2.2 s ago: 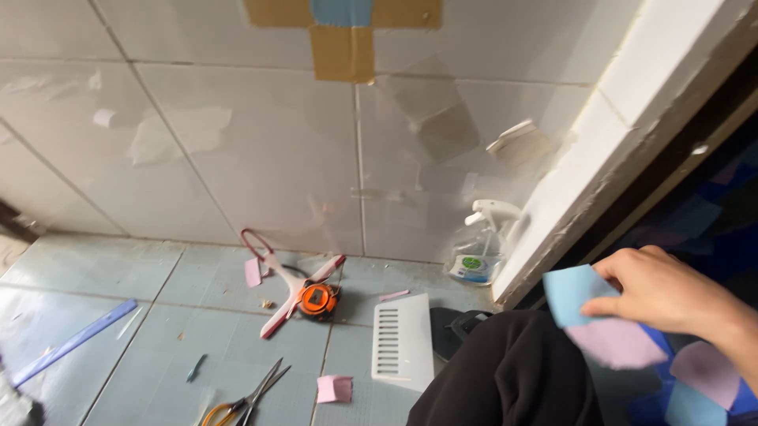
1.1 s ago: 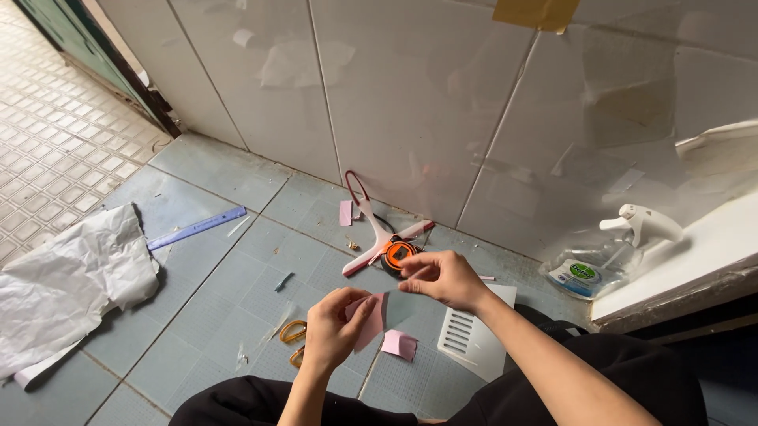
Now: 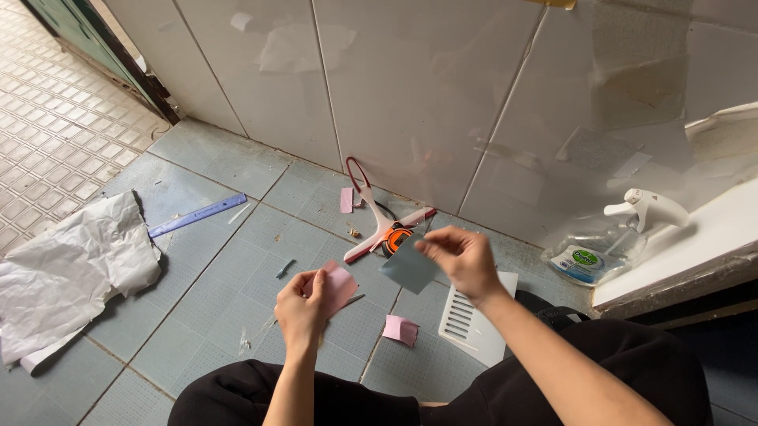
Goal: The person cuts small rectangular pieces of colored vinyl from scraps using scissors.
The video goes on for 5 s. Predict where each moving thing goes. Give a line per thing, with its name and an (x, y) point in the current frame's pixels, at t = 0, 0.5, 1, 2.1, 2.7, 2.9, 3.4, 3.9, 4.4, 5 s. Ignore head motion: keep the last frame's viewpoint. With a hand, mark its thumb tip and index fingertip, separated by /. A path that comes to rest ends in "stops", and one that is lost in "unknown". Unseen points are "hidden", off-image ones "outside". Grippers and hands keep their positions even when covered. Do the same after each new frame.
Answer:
light blue vinyl piece: (411, 265) (437, 212) (447, 210) (444, 219) (437, 227) (444, 224) (441, 237) (442, 231) (438, 233) (429, 241)
larger pink vinyl piece: (336, 288) (453, 312) (476, 304) (468, 316) stops
orange-handled scissors: (330, 315) (330, 315) (330, 315) (330, 315) (358, 320) (357, 324) (403, 310) (397, 293) (398, 291) (391, 292)
left hand: (324, 273)/(321, 275) (440, 316)/(451, 296) (480, 319)/(470, 300) (326, 322)/(327, 303) (343, 318)/(343, 306) (346, 318)/(348, 309) (401, 320)/(400, 293) (403, 310)/(397, 272) stops
right hand: (422, 249)/(420, 247) (448, 217)/(451, 198) (458, 211)/(460, 195) (445, 225)/(452, 200) (436, 237)/(439, 232) (436, 236)/(438, 233) (429, 241)/(429, 236) (429, 239)/(432, 232) (425, 243)/(429, 237) (417, 253)/(419, 246)

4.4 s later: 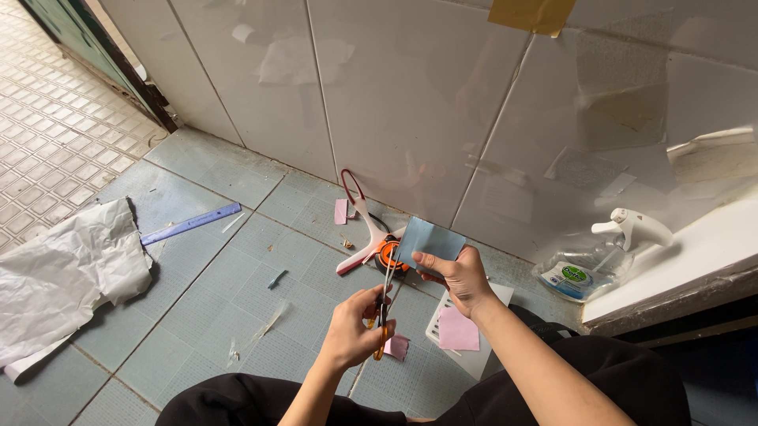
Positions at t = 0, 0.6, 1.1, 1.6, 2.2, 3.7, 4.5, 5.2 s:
light blue vinyl piece: (430, 246) (422, 254) (422, 253) (422, 254) (421, 255) (420, 261) (419, 265) (416, 269)
left hand: (392, 324)/(387, 287) (390, 319)/(386, 289) (389, 315)/(386, 288) (388, 317)/(386, 289) (390, 321)/(384, 288) (397, 322)/(390, 296) (401, 325)/(395, 298) (406, 327)/(397, 305)
right hand: (417, 256)/(421, 250) (409, 265)/(411, 258) (409, 266)/(411, 258) (409, 266)/(411, 258) (408, 267)/(411, 262) (404, 271)/(407, 269) (399, 278)/(404, 275) (398, 281)/(403, 277)

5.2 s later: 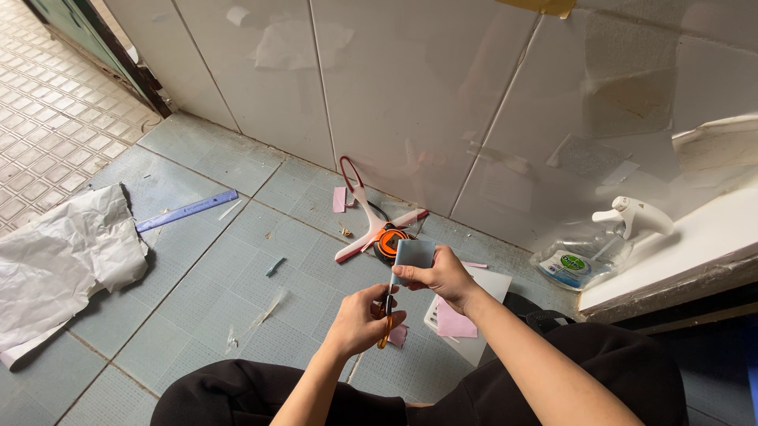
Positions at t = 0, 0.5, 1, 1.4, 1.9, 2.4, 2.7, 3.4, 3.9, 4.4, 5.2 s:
light blue vinyl piece: (413, 258) (411, 259) (411, 260) (411, 261) (409, 263) (411, 263) (400, 259) (402, 264) (402, 270) (403, 277) (404, 283)
orange-handled scissors: (388, 302) (388, 304) (388, 304) (388, 305) (386, 303) (375, 292) (370, 287) (365, 283) (363, 282) (354, 276) (362, 281)
left hand: (403, 315)/(394, 294) (404, 316)/(395, 295) (405, 315)/(394, 296) (406, 315)/(395, 297) (404, 311)/(398, 295) (395, 299)/(395, 285) (391, 298)/(389, 282) (387, 295)/(386, 280) (385, 292)/(384, 276) (368, 273)/(375, 269) (380, 282)/(383, 279)
right hand: (395, 270)/(401, 266) (394, 272)/(400, 270) (394, 271)/(398, 269) (394, 270)/(398, 268) (393, 273)/(397, 273) (395, 269)/(397, 269) (395, 273)/(399, 276) (393, 272)/(392, 271) (397, 275)/(395, 265) (402, 279)/(398, 274) (410, 285)/(397, 281)

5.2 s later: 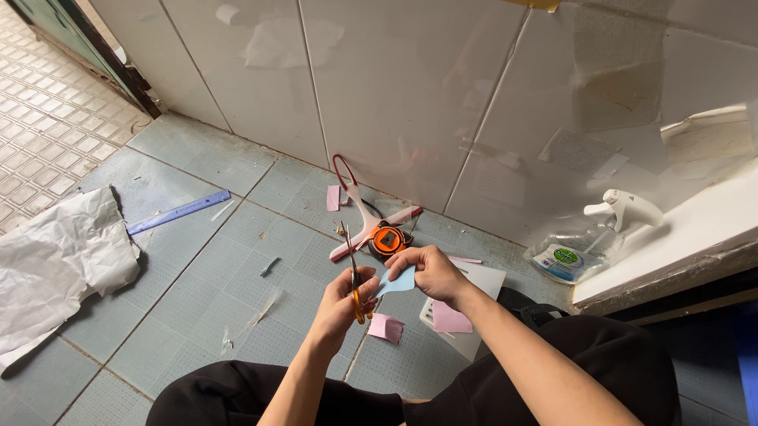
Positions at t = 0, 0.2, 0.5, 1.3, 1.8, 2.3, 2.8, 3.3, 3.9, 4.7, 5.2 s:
orange-handled scissors: (355, 279) (358, 281) (366, 286) (368, 288) (373, 291) (378, 296) stops
left hand: (374, 280)/(377, 278) (377, 281)/(378, 278) (384, 286)/(385, 282) (386, 288)/(386, 285) (392, 293)/(389, 289) (396, 302)/(390, 294) stops
right hand: (404, 283)/(390, 279) (406, 283)/(390, 279) (409, 282)/(389, 280) (406, 282)/(386, 280) (409, 284)/(388, 284) (408, 292)/(383, 290) stops

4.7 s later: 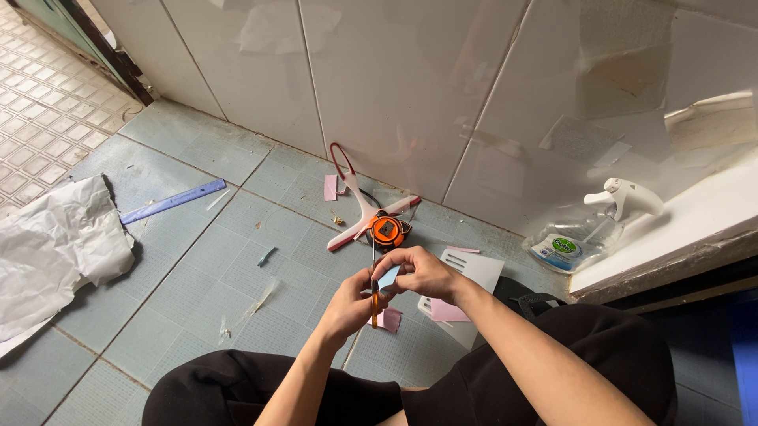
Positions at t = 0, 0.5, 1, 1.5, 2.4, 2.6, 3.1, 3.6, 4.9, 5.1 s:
light blue vinyl piece: (388, 278) (388, 280) (386, 278) (388, 276) (387, 284) (387, 284) (387, 286) (388, 292) stops
orange-handled scissors: (374, 288) (377, 289) (375, 292) (375, 292) (378, 300) (379, 300) (381, 304) (384, 310) stops
left hand: (392, 294)/(388, 284) (397, 294)/(385, 287) (396, 296)/(382, 288) (396, 294)/(384, 285) (398, 300)/(392, 286) (399, 300)/(393, 284) (399, 303)/(392, 289) (401, 311)/(392, 294) stops
right hand: (400, 283)/(377, 281) (396, 285)/(377, 282) (385, 290)/(374, 283) (388, 286)/(374, 280) (382, 291)/(377, 284) (381, 293)/(377, 285) (383, 295)/(379, 287) (386, 299)/(381, 291) stops

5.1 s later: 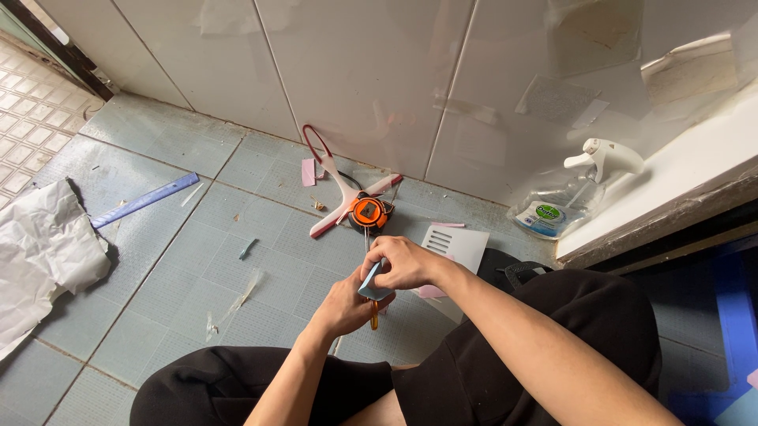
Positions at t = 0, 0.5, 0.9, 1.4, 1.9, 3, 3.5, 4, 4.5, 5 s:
left hand: (392, 297)/(381, 279) (386, 288)/(378, 267) (388, 285)/(378, 268) (388, 287)/(373, 287) (386, 296)/(382, 272) (386, 296)/(379, 292) (383, 302)/(375, 288) (383, 305)/(374, 290) stops
right hand: (374, 285)/(366, 279) (373, 277)/(363, 272) (372, 269)/(358, 263) (366, 269)/(360, 263) (364, 281)/(363, 272) (365, 281)/(366, 270) (366, 291)/(369, 278) stops

